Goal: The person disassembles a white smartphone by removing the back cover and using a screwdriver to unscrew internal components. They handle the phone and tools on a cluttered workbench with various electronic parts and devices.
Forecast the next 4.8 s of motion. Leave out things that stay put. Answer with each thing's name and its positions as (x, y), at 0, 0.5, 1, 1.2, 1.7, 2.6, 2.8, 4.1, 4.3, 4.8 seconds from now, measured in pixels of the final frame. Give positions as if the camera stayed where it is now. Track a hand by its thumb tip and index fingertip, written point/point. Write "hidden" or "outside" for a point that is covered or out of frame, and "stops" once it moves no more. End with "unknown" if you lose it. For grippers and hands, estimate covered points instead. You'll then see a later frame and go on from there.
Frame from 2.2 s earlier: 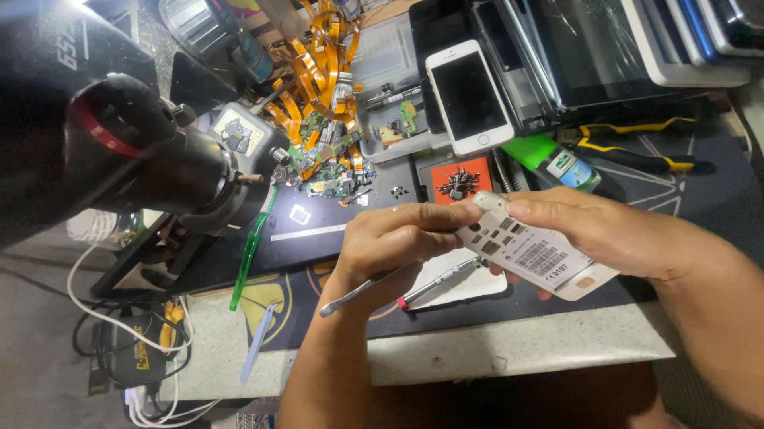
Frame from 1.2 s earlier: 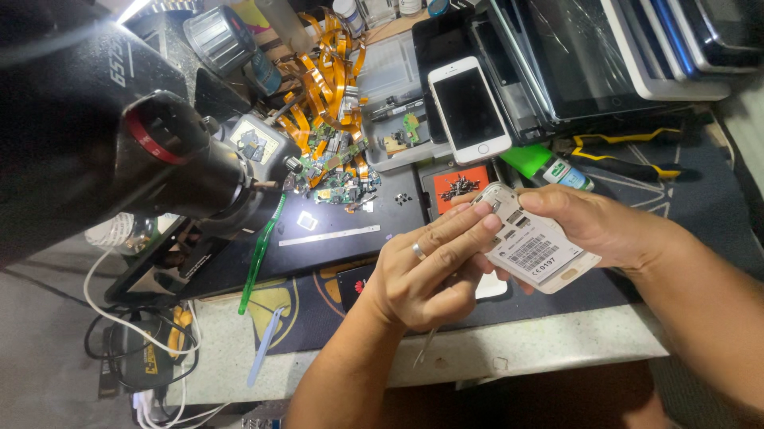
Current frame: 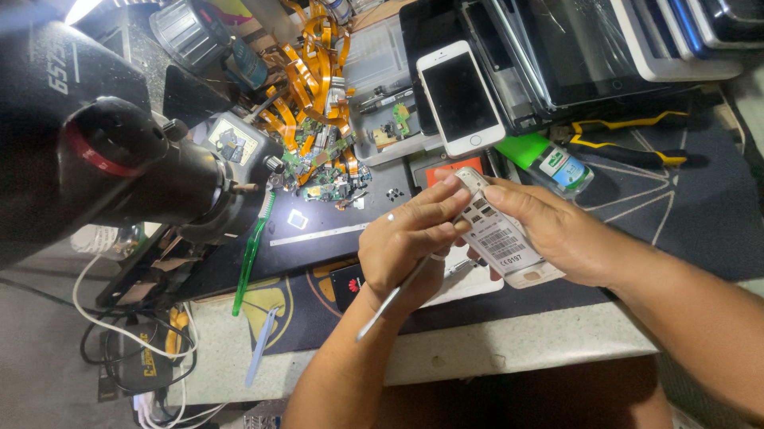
white smartphone with exposed back and barcode label: (501, 232) (485, 233) (489, 235) (489, 232) (496, 232) (495, 249) (494, 241) (522, 243) (527, 248) (535, 249)
thin metal pry tool: (409, 278) (400, 282) (389, 266) (410, 282) (444, 310) (423, 293) (385, 260) (426, 274) (444, 295) (454, 293)
left hand: (472, 218)/(446, 228) (456, 218)/(431, 234) (442, 226)/(423, 225) (461, 223)/(438, 228) (479, 243)/(465, 254) (456, 237)/(442, 233) (439, 220)/(417, 219) (460, 234)/(446, 244) (471, 237)/(454, 253) (479, 240)/(449, 273)
right hand: (496, 188)/(457, 194) (484, 205)/(446, 176) (494, 187)/(444, 195) (493, 197)/(446, 185) (508, 210)/(464, 198) (503, 208)/(459, 221) (495, 196)/(455, 189) (499, 237)/(487, 192) (506, 231)/(493, 189) (508, 227)/(486, 188)

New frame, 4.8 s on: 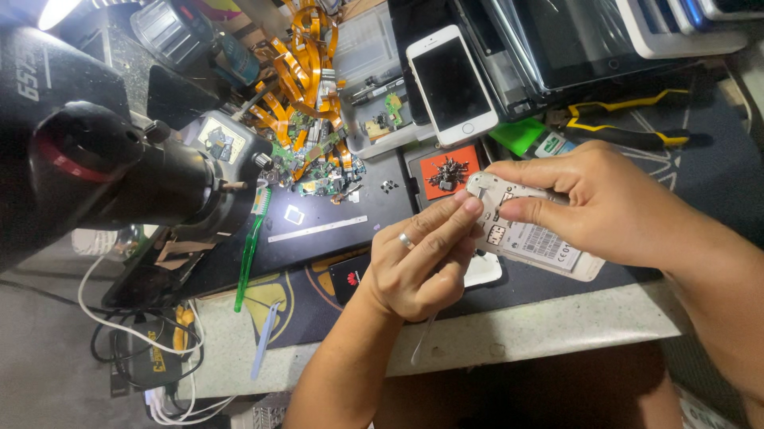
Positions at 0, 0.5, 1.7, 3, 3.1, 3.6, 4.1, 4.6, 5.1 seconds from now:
white smartphone with exposed back and barcode label: (534, 231) (538, 232) (528, 229) (497, 233) stops
thin metal pry tool: (449, 280) (434, 271) (419, 264) (390, 249) (395, 260) (416, 273) (423, 282) (402, 266) (407, 270)
left hand: (473, 224)/(443, 259) (462, 224)/(459, 223) (461, 217)/(441, 230) (443, 212)/(417, 214) (454, 215)/(421, 222) (438, 212)/(428, 216) (454, 209)/(430, 238) (450, 213)/(415, 223) (461, 214)/(426, 233)
right hand: (505, 210)/(482, 171) (500, 214)/(477, 177) (504, 216)/(480, 179) (482, 214)/(464, 175) stops

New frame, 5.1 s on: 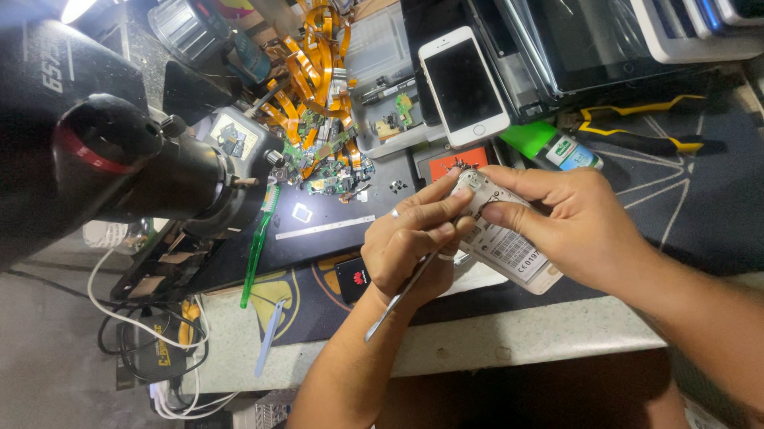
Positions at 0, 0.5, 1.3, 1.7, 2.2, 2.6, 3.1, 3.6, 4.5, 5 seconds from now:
white smartphone with exposed back and barcode label: (504, 234) (503, 232) (503, 233) (503, 227) (505, 225) (503, 228) (529, 214) (539, 214) (530, 219) (536, 196)
thin metal pry tool: (419, 268) (417, 265) (418, 265) (417, 251) (408, 242) (408, 244) (412, 226) (423, 239) (381, 216) (379, 215)
left hand: (475, 214)/(440, 232) (471, 212)/(434, 231) (461, 208)/(429, 229) (465, 205)/(435, 214) (462, 210)/(433, 217) (464, 211)/(434, 220) (473, 206)/(446, 207) (489, 215)/(458, 213) (461, 195)/(436, 196) (429, 185)/(410, 184)
right hand: (490, 215)/(474, 173) (490, 213)/(475, 169) (489, 213)/(474, 171) (488, 205)/(474, 166) (490, 204)/(478, 164) (489, 204)/(475, 165) (508, 179)/(499, 172) (532, 171)/(517, 162) (516, 181)/(508, 167) (541, 153)/(518, 140)

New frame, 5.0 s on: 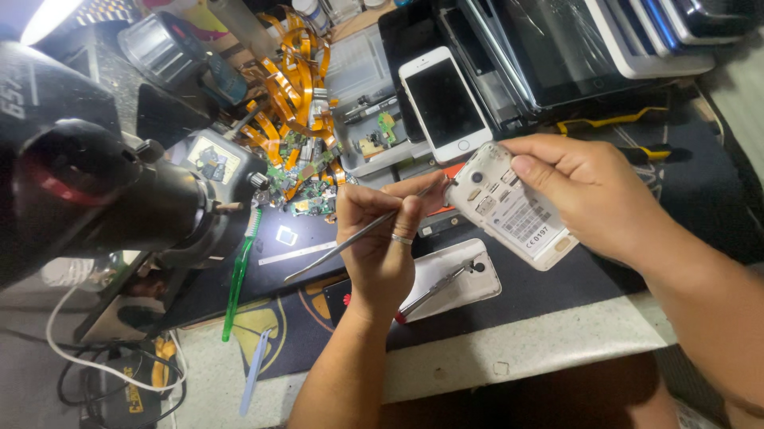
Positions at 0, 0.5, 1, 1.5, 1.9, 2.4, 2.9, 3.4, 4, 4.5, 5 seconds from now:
white smartphone with exposed back and barcode label: (513, 206) (516, 186) (507, 173) (507, 178) (515, 188) (511, 193) (506, 188) (493, 207) (486, 213) (497, 217) (487, 194)
thin metal pry tool: (364, 232) (376, 252) (390, 247) (409, 253) (452, 295) (455, 294) (450, 285) (465, 287) (461, 281) (468, 279) (463, 255)
left hand: (412, 200)/(393, 201) (426, 214)/(399, 216) (435, 207)/(412, 213) (459, 226)/(434, 222) (483, 254)/(469, 256) (480, 264)/(470, 267) (480, 252)/(467, 255) (482, 262)/(479, 262) (492, 256)/(467, 267) (491, 252)/(481, 252) (478, 252)/(479, 238)
right hand: (515, 165)/(492, 153) (521, 154)/(499, 134) (518, 164)/(495, 124) (527, 159)/(503, 125) (532, 158)/(498, 125) (538, 181)/(506, 134) (546, 153)/(504, 133) (549, 142)/(473, 177) (545, 153)/(457, 174) (535, 158)/(467, 180) (505, 197)/(478, 153)

